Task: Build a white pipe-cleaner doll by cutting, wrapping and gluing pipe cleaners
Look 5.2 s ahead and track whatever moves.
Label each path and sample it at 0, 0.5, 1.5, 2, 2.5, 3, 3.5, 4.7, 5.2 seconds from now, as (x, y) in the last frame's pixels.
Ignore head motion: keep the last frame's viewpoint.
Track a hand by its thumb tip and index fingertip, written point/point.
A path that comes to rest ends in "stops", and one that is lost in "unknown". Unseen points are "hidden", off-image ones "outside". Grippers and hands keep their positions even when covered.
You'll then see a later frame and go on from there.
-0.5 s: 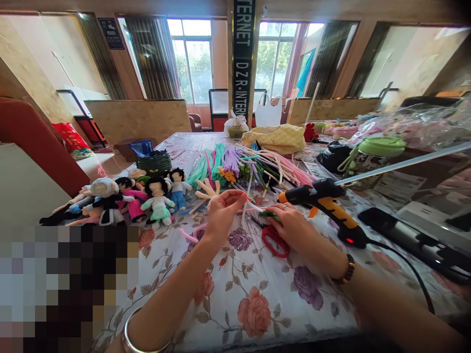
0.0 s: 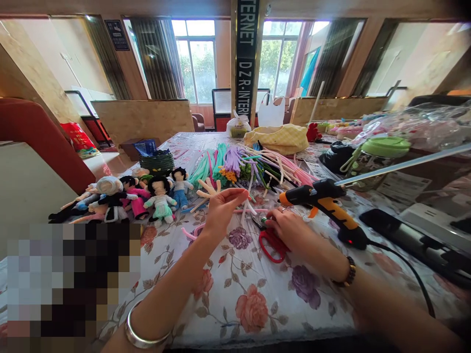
white pipe cleaner: (248, 202) (249, 196) (259, 191) (262, 192) (263, 192) (262, 193) (263, 194) (263, 194) (249, 192)
green lighter: (265, 222) (271, 226) (271, 220) (269, 221) (270, 219) (270, 218) (271, 217) (270, 216) (274, 213)
left hand: (251, 193)/(247, 193) (253, 178)/(250, 179) (262, 176)/(257, 177) (262, 176)/(260, 177) (263, 176)/(261, 177) (262, 176)/(260, 178) (263, 178)/(261, 180) (262, 178)/(260, 181) (253, 174)/(250, 177)
right hand: (271, 218)/(268, 223) (266, 226)/(280, 231) (266, 209)/(268, 222) (268, 214)/(268, 220) (268, 216)/(270, 217) (268, 214)/(272, 217) (269, 213)/(270, 215) (267, 212)/(274, 221) (267, 203)/(272, 215)

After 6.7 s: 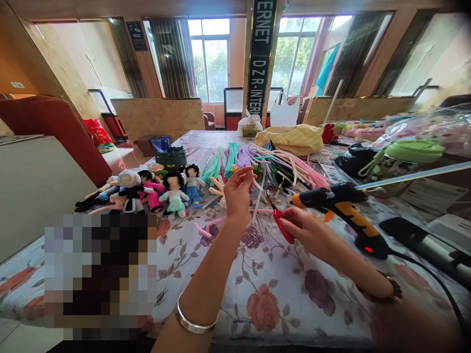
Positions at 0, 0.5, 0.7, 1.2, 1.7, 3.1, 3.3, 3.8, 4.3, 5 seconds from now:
red-handled scissors: (279, 217) (287, 216) (286, 217) (285, 226) (283, 226) (287, 220) stops
left hand: (254, 170)/(253, 169) (258, 173)/(257, 168) (256, 174)/(257, 168) (254, 174)/(255, 169) (256, 176)/(257, 170) (270, 174)/(268, 169) stops
right hand: (276, 219)/(279, 225) (276, 212)/(285, 222) (282, 205)/(288, 225) (275, 214)/(289, 235) (272, 216)/(289, 242) (274, 222)/(284, 225) (273, 222)/(284, 225) stops

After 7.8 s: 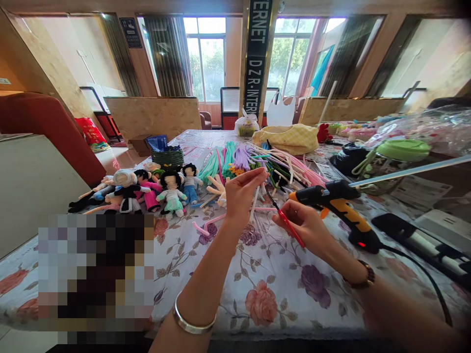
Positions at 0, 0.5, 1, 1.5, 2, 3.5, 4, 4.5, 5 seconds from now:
white pipe cleaner: (258, 189) (258, 190) (258, 192) (258, 192) (258, 190) (258, 189) (268, 181) (282, 189) (285, 187)
red-handled scissors: (283, 217) (282, 221) (282, 221) (282, 221) (286, 215) (282, 218) (292, 206) (298, 203) (304, 203)
left hand: (269, 173)/(265, 169) (269, 175)/(266, 170) (272, 177)/(268, 172) (272, 177)/(269, 173) (271, 175)/(267, 170) (268, 173)/(266, 170) (272, 176)/(269, 170) (286, 186)/(281, 181) (293, 191)/(290, 191)
right hand: (270, 219)/(283, 223) (267, 226)/(283, 227) (268, 226)/(286, 226) (268, 224)/(284, 226) (272, 217)/(283, 220) (268, 222)/(281, 224) (281, 203)/(282, 208) (285, 204)/(292, 201) (285, 204)/(297, 200)

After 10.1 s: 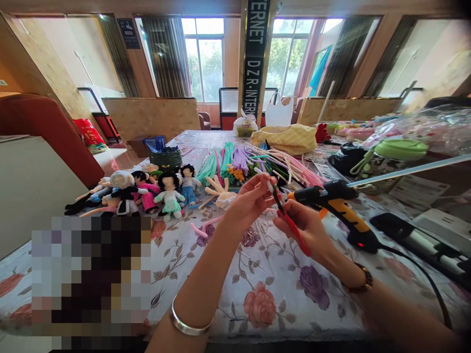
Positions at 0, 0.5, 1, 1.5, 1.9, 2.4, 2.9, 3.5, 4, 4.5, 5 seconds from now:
white pipe cleaner: (269, 184) (269, 185) (269, 184) (270, 185) (270, 185) (270, 185) (271, 185) (280, 181) (271, 176) (269, 181) (270, 182)
red-handled scissors: (286, 217) (285, 217) (285, 217) (285, 217) (284, 216) (285, 217) (288, 216) (300, 204) (287, 215) stops
left hand: (271, 179)/(268, 180) (272, 180)/(269, 179) (273, 179)/(270, 180) (275, 181)/(271, 181) (273, 179)/(269, 179) (273, 180)/(269, 179) (273, 179)/(269, 179) (286, 184)/(283, 186) (277, 176)/(274, 178) stops
right hand: (270, 224)/(286, 224) (270, 224)/(286, 223) (269, 224)/(289, 224) (269, 223)/(287, 224) (268, 222)/(285, 223) (269, 223)/(286, 223) (272, 219)/(290, 222) (286, 199)/(292, 201) (272, 220)/(286, 221) stops

